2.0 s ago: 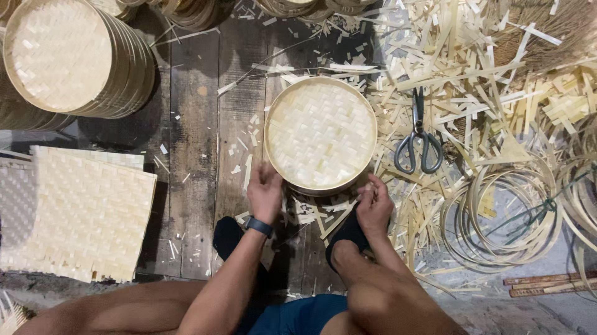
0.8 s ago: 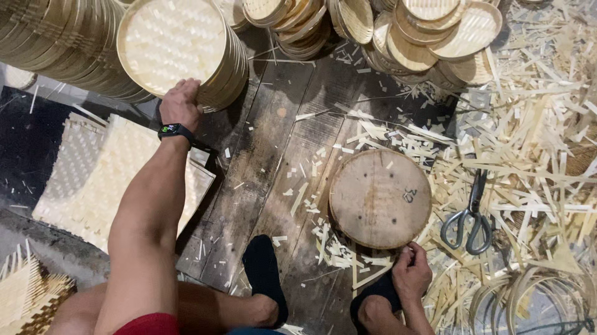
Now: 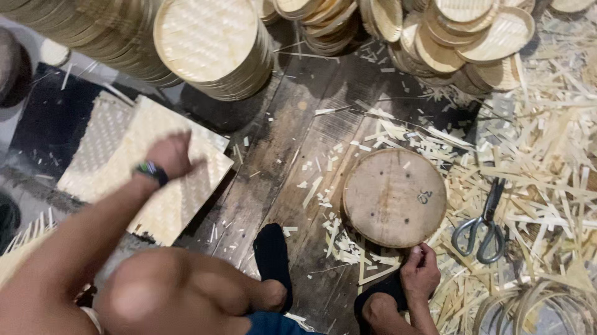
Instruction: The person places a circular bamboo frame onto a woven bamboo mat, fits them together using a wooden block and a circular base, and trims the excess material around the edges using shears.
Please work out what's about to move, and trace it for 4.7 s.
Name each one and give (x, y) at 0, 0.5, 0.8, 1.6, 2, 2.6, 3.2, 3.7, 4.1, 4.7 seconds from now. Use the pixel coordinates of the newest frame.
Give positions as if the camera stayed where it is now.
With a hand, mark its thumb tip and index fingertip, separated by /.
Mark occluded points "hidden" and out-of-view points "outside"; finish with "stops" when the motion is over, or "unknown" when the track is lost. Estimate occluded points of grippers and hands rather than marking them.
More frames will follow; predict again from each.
square woven bamboo mat: (168, 172) (153, 169) (157, 168) (67, 157) (24, 131) (129, 96) (408, 210) (398, 207) (386, 206) (394, 206)
square woven bamboo mat: hidden hidden (184, 173) (168, 158) (79, 174) (221, 229) stops
left hand: (203, 160)/(187, 130) (157, 183)/(159, 178) (156, 171)/(154, 167) (96, 187)/(98, 189) (71, 194)/(72, 190) (165, 197)/(163, 197) (362, 223)/(351, 214) (336, 188)/(329, 183) (343, 198)/(349, 179) (350, 251)/(381, 220)
right hand: (416, 248)/(421, 245) (419, 252)/(423, 249) (425, 254)/(426, 249) (425, 256)/(424, 251) (419, 253)/(420, 247) (422, 253)/(420, 248) (437, 239)/(436, 237) (430, 237)/(432, 237) (420, 230)/(422, 230) (420, 233)/(423, 232)

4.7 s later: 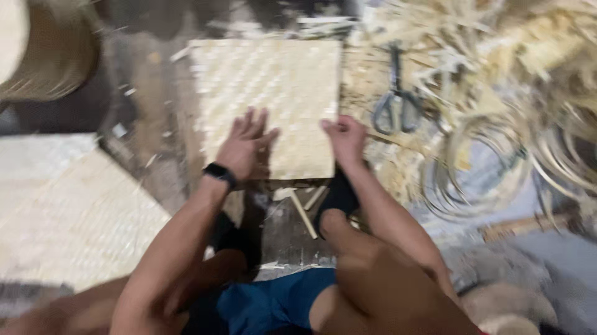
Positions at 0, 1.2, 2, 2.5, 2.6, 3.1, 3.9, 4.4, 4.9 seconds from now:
square woven bamboo mat: (267, 109) (283, 116) stops
circular bamboo frame: hidden outside outside outside outside (404, 91) (315, 184) (324, 164) (303, 147)
green tie string: hidden outside (262, 15) hidden hidden hidden hidden hidden outside
left hand: (265, 174)/(278, 130) (331, 126)/(317, 89) (276, 114)/(273, 106) outside outside (273, 45)/(309, 79) (262, 102)/(263, 144) (244, 89)/(244, 132) (214, 87)/(212, 131)
right hand: (323, 123)/(328, 121) outside outside outside outside (583, 64)/(507, 96) (290, 124)/(352, 107) (335, 71)/(367, 107) (375, 60)/(369, 90)

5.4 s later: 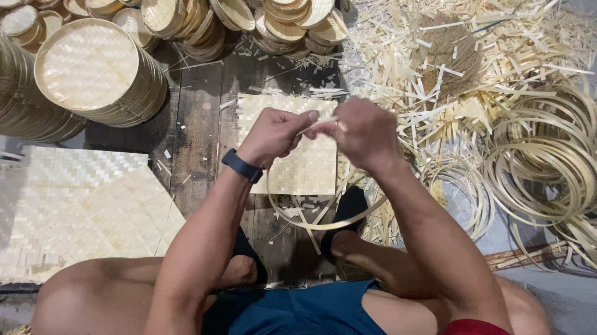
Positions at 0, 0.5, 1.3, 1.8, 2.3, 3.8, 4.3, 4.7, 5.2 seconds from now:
circular bamboo frame: (328, 174) (330, 163) (310, 80) (304, 126) (303, 105) (293, 132) (284, 131) (286, 94) (282, 141)
left hand: (311, 115)/(306, 139) (295, 112)/(293, 140) (228, 108)/(251, 113) (233, 115)/(240, 129) (303, 148)/(304, 154) (228, 103)/(238, 115) (226, 122)/(229, 124) (301, 141)/(298, 133) (227, 105)/(234, 122)
right hand: (313, 132)/(345, 132) (323, 109)/(350, 124) (392, 96)/(366, 114) (384, 99)/(375, 121) (355, 98)/(333, 104) (361, 110)/(346, 125) (336, 127)/(336, 123) (335, 94)/(319, 100) (337, 108)/(337, 131)

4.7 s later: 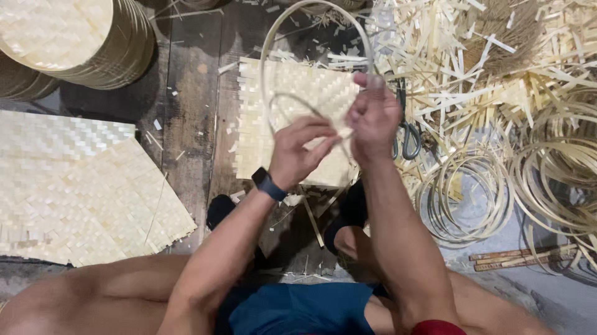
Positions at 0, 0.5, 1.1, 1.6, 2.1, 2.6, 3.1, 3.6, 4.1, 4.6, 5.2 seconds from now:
square woven bamboo mat: (297, 114) (297, 114) (297, 114) (297, 114) (297, 114) (297, 114) (297, 114) (297, 114) (304, 118) (301, 127) (300, 131)
circular bamboo frame: (317, 73) (305, 128) (296, 123) (297, 125) (297, 124) (299, 127) (296, 128) (300, 129) (303, 126) (301, 131) (299, 135)
left hand: (330, 133)/(328, 123) (242, 79)/(250, 99) (232, 86)/(243, 97) (248, 120)/(242, 109) (249, 118)/(244, 115) (248, 119)/(243, 113) (250, 119)/(246, 117) (275, 96)/(274, 85) (303, 77)/(304, 74) (304, 79)/(299, 86) (310, 77)/(301, 90)
right hand: (379, 78)/(356, 82) (377, 92)/(372, 121) (352, 118)/(350, 121) (343, 125)/(346, 117) (344, 128)/(348, 124) (346, 131)/(350, 127) (344, 133)/(349, 129) (287, 171)/(306, 134) (277, 170)/(283, 138) (325, 90)/(324, 95) (338, 93)/(332, 112)

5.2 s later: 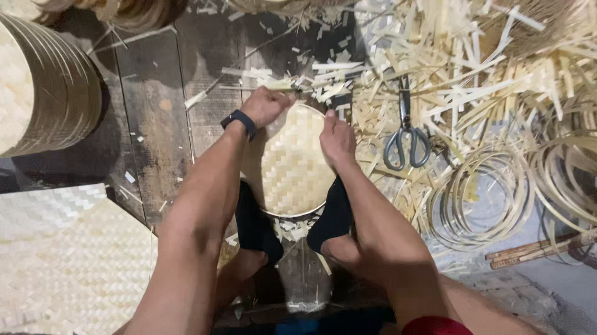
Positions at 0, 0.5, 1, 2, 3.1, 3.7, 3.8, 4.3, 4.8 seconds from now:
round wooden base: hidden hidden hidden hidden (304, 158) (300, 169) (304, 169) (317, 169) (306, 157)
square woven bamboo mat: (291, 158) (292, 159) (295, 154) (297, 168) (304, 154) (301, 164) (305, 165) (319, 165) (308, 157)
circular bamboo frame: (290, 160) (294, 159) (295, 154) (297, 168) (304, 158) (301, 170) (305, 171) (316, 171) (306, 157)
left hand: (294, 97)/(287, 110) (245, 113)/(244, 131) (247, 109)/(248, 124) (210, 183)/(206, 185) (250, 144)/(232, 134) (286, 177)/(262, 151) (285, 179)/(265, 153) (297, 172)/(285, 138) (325, 177)/(331, 142)
right hand: (330, 111)/(326, 129) (255, 108)/(273, 106) (256, 202)/(256, 166) (433, 193)/(427, 183) (362, 161)/(362, 153) (317, 168)/(308, 136) (323, 170)/(316, 137) (336, 163)/(337, 141) (399, 157)/(415, 147)

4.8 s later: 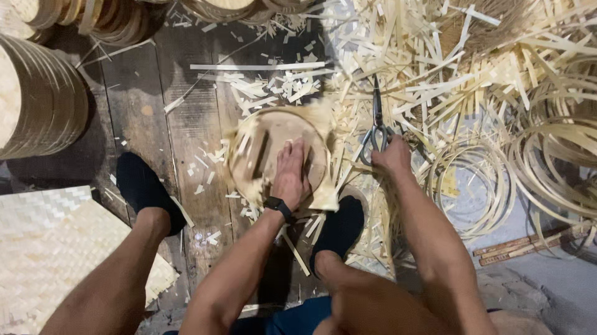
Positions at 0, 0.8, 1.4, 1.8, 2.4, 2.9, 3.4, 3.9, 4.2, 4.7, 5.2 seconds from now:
dark metal shears: (378, 126) (340, 163) (352, 152) (356, 153) (348, 137) (345, 134) (341, 141) (337, 137) (346, 140) (347, 134) (339, 143)
left hand: (298, 174)/(299, 140) (298, 175)/(298, 139) (296, 181)/(304, 145) (291, 178)/(311, 152) (294, 170)/(315, 165) (294, 186)/(313, 181) (321, 147)/(275, 142) (322, 169)/(289, 141) (316, 182)/(294, 146) (306, 193)/(302, 152) (299, 192)/(307, 160)
right hand: (375, 154)/(390, 143) (340, 181)/(358, 176) (361, 160)/(368, 153) (363, 159)/(372, 150) (361, 154)/(375, 140) (364, 141)/(363, 130) (348, 156)/(360, 141) (344, 147)/(359, 135) (364, 156)/(372, 142) (356, 145)/(367, 132) (358, 146)/(363, 132)

